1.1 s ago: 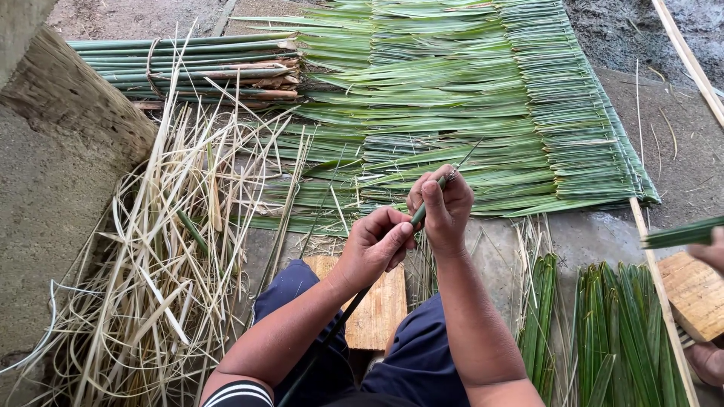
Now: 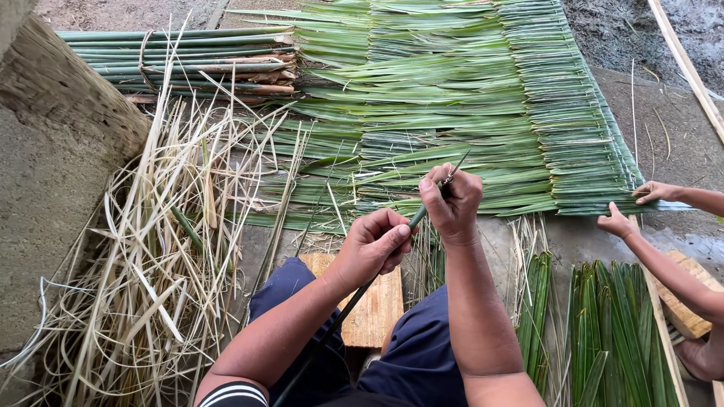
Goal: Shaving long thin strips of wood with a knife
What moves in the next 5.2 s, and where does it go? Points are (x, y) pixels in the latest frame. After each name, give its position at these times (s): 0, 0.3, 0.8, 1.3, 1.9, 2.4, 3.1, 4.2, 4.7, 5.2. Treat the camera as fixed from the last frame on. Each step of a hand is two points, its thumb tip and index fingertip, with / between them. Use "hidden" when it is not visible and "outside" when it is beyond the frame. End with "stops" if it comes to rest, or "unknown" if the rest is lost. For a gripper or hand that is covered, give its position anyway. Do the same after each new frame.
long green stalk: (364, 289) (363, 289) (357, 286) (356, 276) (371, 244) (374, 233) (358, 220) (362, 227) (372, 199) (383, 209)
small knife: (452, 172) (445, 172) (428, 178) (415, 175) (426, 153) (409, 163) (371, 188) (380, 184) (363, 201) (413, 161)
left hand: (406, 228)/(408, 228) (404, 226)/(405, 226) (401, 220)/(403, 221) (394, 210)/(396, 214) (366, 249)/(376, 263) (368, 244)/(377, 258) (352, 225)/(364, 238) (351, 243)/(362, 257) (350, 233)/(360, 248) (349, 264)/(359, 279)
right hand: (423, 181)/(430, 195) (422, 178)/(424, 193) (437, 180)/(414, 204) (408, 188)/(393, 208) (417, 160)/(400, 188) (399, 170)/(394, 191) (349, 213)/(368, 215) (355, 206)/(371, 215) (346, 219)/(363, 223) (405, 161)/(392, 192)

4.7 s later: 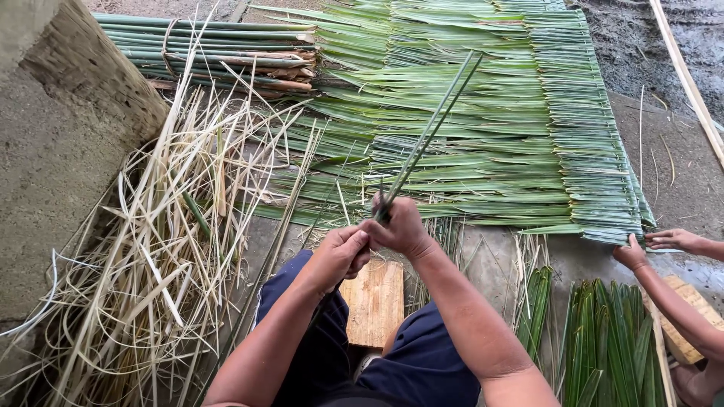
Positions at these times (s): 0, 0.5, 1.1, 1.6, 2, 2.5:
long green stalk: (390, 199) (400, 210) (416, 210) (424, 187) stops
small knife: (381, 201) (433, 165) (442, 168) (424, 181) (405, 191) (432, 169)
left hand: (367, 231)/(375, 246) (362, 262)/(371, 277) (378, 258)/(384, 278) (382, 244)/(388, 264) (380, 237)/(388, 257) (371, 256)/(383, 268)
right hand: (363, 217)/(379, 222) (426, 165)/(409, 194) (430, 176)/(421, 190) (401, 203)/(408, 203) (384, 211)/(395, 214) (423, 175)/(399, 202)

